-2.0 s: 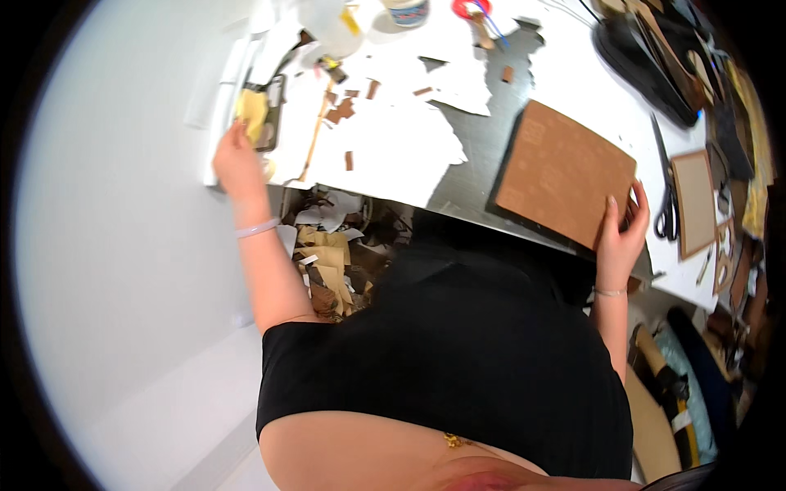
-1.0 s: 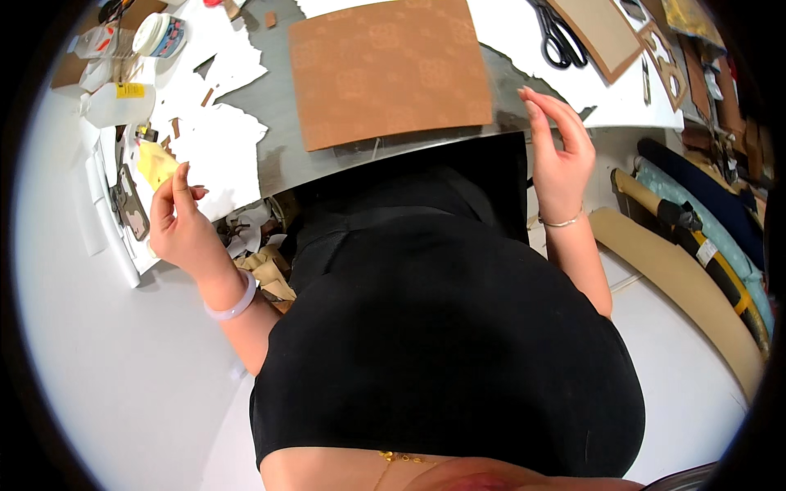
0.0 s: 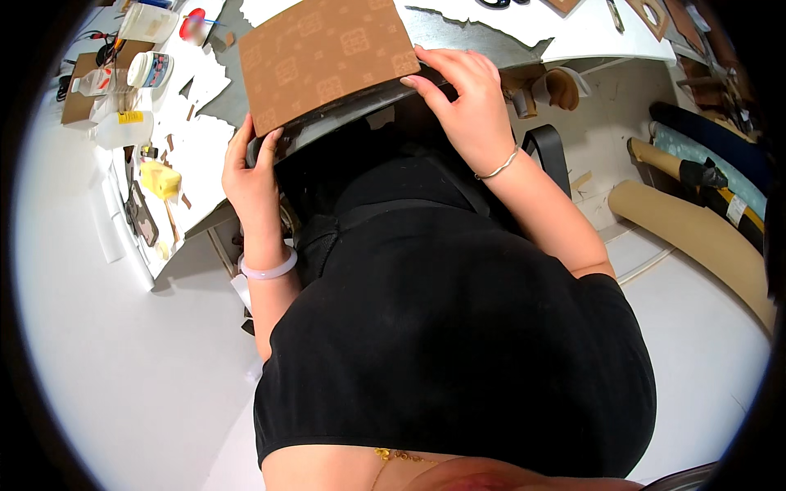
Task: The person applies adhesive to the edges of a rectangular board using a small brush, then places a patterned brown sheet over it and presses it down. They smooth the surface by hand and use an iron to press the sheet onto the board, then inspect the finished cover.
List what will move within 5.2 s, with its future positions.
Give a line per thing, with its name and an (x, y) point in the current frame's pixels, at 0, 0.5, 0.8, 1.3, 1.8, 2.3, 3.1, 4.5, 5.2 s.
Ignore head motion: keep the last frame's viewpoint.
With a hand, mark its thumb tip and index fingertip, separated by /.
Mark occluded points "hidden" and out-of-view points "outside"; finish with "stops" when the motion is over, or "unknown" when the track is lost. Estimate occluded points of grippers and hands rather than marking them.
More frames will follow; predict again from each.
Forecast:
patterned box lid with brown top: (329, 59) (330, 60) (329, 55) (312, 52) (312, 52) (283, 67) (273, 68) outside (287, 11)
left hand: (273, 130)/(252, 115) (274, 135)/(256, 122) (286, 132)/(264, 120) (226, 140)/(204, 123) (286, 111)/(264, 81) (294, 141)/(277, 98) (275, 128)/(276, 101) (180, 20)/(196, 22) outside
right hand: (411, 84)/(421, 55) (418, 79)/(421, 61) (424, 78)/(428, 62) (479, 41)/(469, 24) (357, 32)/(343, 16) (283, 54)/(257, 35) (271, 48)/(252, 30) (392, 13)/outside (324, 93)/(334, 31)

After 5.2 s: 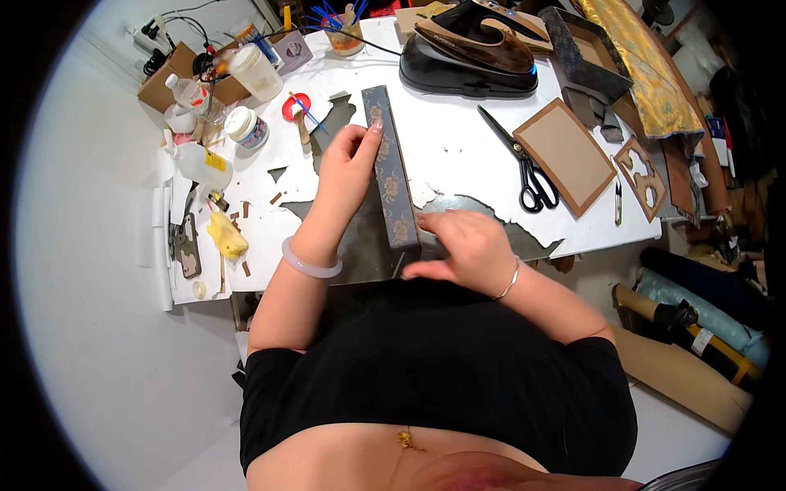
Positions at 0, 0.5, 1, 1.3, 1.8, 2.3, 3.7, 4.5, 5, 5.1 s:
patterned box lid with brown top: (391, 169) (390, 171) (402, 173) (410, 173) (405, 172) (408, 173) (408, 170) (404, 176) (399, 179) (393, 180)
black and copper cordless iron: (479, 37) (475, 35) (499, 81) (472, 151) (478, 147) (481, 143) (477, 123) (477, 103) (475, 155) (471, 165)
left hand: (378, 127)/(376, 142) (380, 125)/(393, 146) (388, 147)/(403, 163) (393, 140)/(409, 151) (390, 135)/(397, 162) (391, 136)/(400, 159) (387, 97)/(395, 122) (385, 105)/(395, 134) (387, 163)/(386, 194) (382, 162)/(382, 193)
right hand: (411, 269)/(429, 224) (477, 18)/(496, 6) (527, 35)/(526, 68) (511, 119)/(495, 155) (511, 115)/(497, 144) (508, 112)/(500, 142) (497, 80)/(495, 117) (504, 44)/(494, 84) (505, 114)/(491, 151) (502, 125)/(487, 163)

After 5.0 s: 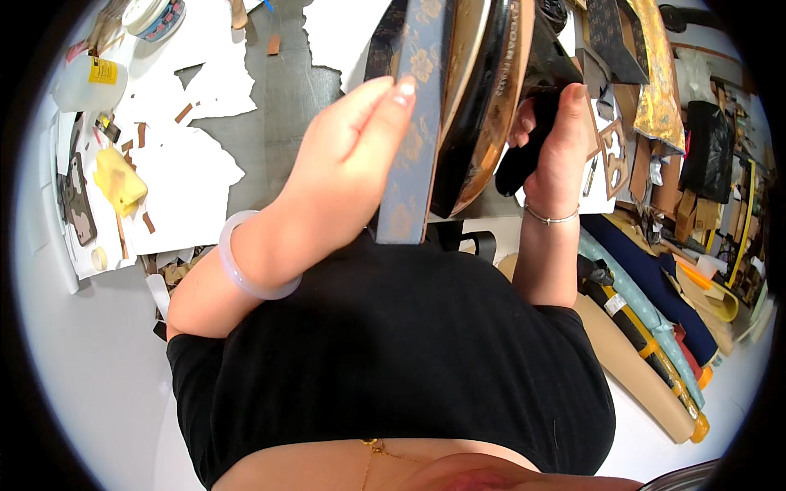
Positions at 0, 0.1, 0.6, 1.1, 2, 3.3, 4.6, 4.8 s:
patterned box lid with brown top: (414, 117) (406, 117) (417, 142) (417, 135) (420, 135) (413, 135) (423, 130) (421, 129)
black and copper cordless iron: (497, 98) (488, 109) (513, 143) (523, 144) (549, 137) (531, 144) (562, 138) (570, 134)
left hand: (406, 89)/(385, 135) (400, 87)/(382, 134) (406, 90)/(401, 120) (384, 89)/(402, 86) (406, 94)/(408, 122) (287, 58)/(320, 58) (408, 140)/(423, 149) (408, 138)/(419, 152)
right hand: (578, 85)/(529, 107) (570, 96)/(519, 121) (615, 154)/(555, 140) (644, 172)/(571, 149) (679, 196)/(610, 137) (625, 175)/(569, 153) (666, 199)/(618, 137) (673, 202)/(630, 129)

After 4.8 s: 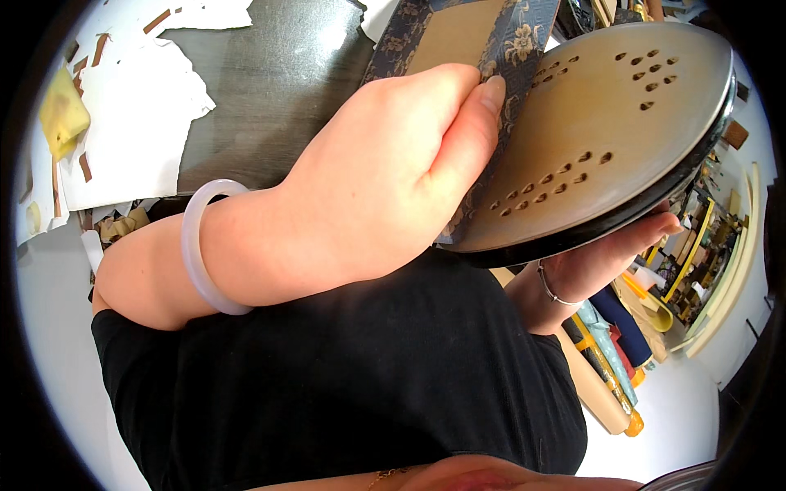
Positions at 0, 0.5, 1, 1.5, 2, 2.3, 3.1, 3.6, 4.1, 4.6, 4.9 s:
patterned box lid with brown top: (494, 98) (498, 82) (485, 68) (510, 78) (573, 128) (524, 82) (550, 117) (543, 130) (538, 102) (496, 62) (515, 113)
black and copper cordless iron: (596, 145) (637, 109) (647, 102) (559, 92) (552, 114) (554, 100) (647, 103) (612, 149) (649, 168) (583, 133) (562, 120)
left hand: (479, 103)/(470, 120) (495, 108)/(458, 130) (461, 80)/(436, 86) outside/(534, 15) (460, 228)/(459, 170) (560, 6)/(533, 45) (578, 57)/(554, 73) (594, 32)/(573, 47) (599, 39)/(553, 40) (410, 184)/(424, 158) (482, 106)/(458, 103)
right hand: (677, 234)/(648, 159) (728, 228)/(688, 144) (713, 208)/(674, 143) (618, 138)/(575, 131) (621, 146)/(572, 139) (625, 137)/(573, 129) (727, 176)/(670, 130) (682, 225)/(624, 162) (695, 291)/(679, 194) (647, 194)/(602, 157) (634, 160)/(578, 143)

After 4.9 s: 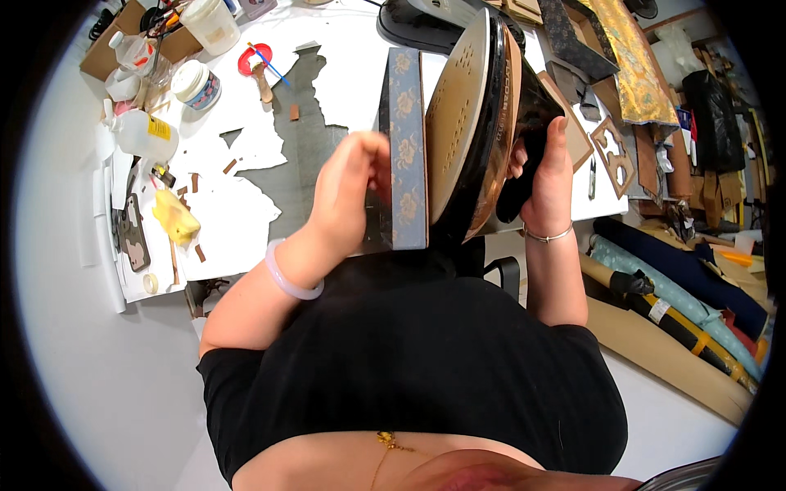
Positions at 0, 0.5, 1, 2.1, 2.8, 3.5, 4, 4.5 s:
patterned box lid with brown top: (404, 150) (415, 155) (421, 174) (411, 152) (420, 142) (424, 138) (430, 144) (437, 147)
black and copper cordless iron: (489, 129) (486, 123) (500, 150) (483, 85) (568, 63) (504, 109) (504, 98) (533, 90)
left hand: (370, 159)/(393, 162) (404, 98)/(405, 134) (392, 103)/(406, 123) (412, 63)/(411, 87) (421, 85)/(411, 102) (401, 70)/(426, 106) (428, 86)/(422, 117) (429, 82)/(422, 111)
right hand: (564, 113)/(521, 137) (558, 101)/(528, 128) (586, 148)/(539, 154) (541, 61)/(513, 93) (670, 94)/(612, 66) (575, 104)/(535, 127) (562, 78)/(534, 107) (612, 71)/(561, 85)

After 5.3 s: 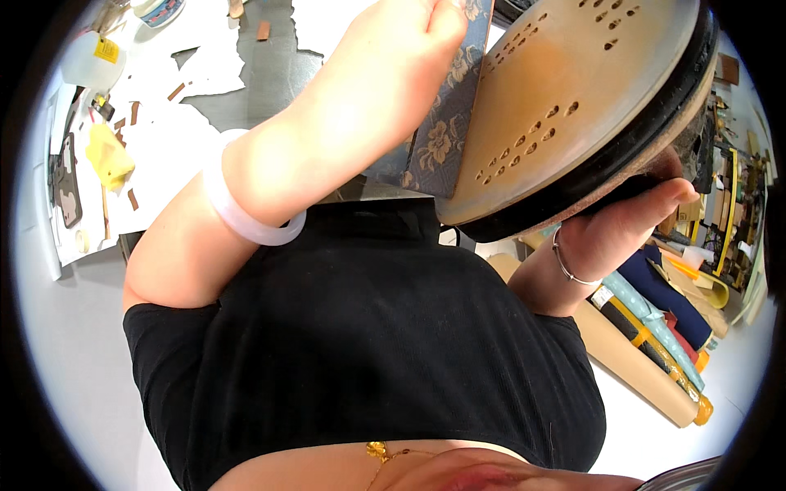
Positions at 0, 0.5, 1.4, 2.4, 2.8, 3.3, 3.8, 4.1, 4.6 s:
patterned box lid with brown top: (448, 104) (336, 68) (344, 96) (337, 96) stops
black and copper cordless iron: (583, 113) (620, 57) outside (415, 83) (426, 108) (416, 151) (451, 138) (457, 140) (453, 150)
left hand: (450, 4)/(434, 41) outside/(336, 17) (270, 96)/(285, 75) (286, 156)/(271, 105) (291, 160)/(274, 108) (286, 161)/(273, 109) stops
right hand: (694, 191)/(627, 118) (702, 124)/(657, 100) outside (426, 74)/(444, 37) (448, 103)/(464, 65) (450, 165)/(471, 127) (471, 153)/(499, 122) (477, 154)/(504, 125) (473, 163)/(501, 135)

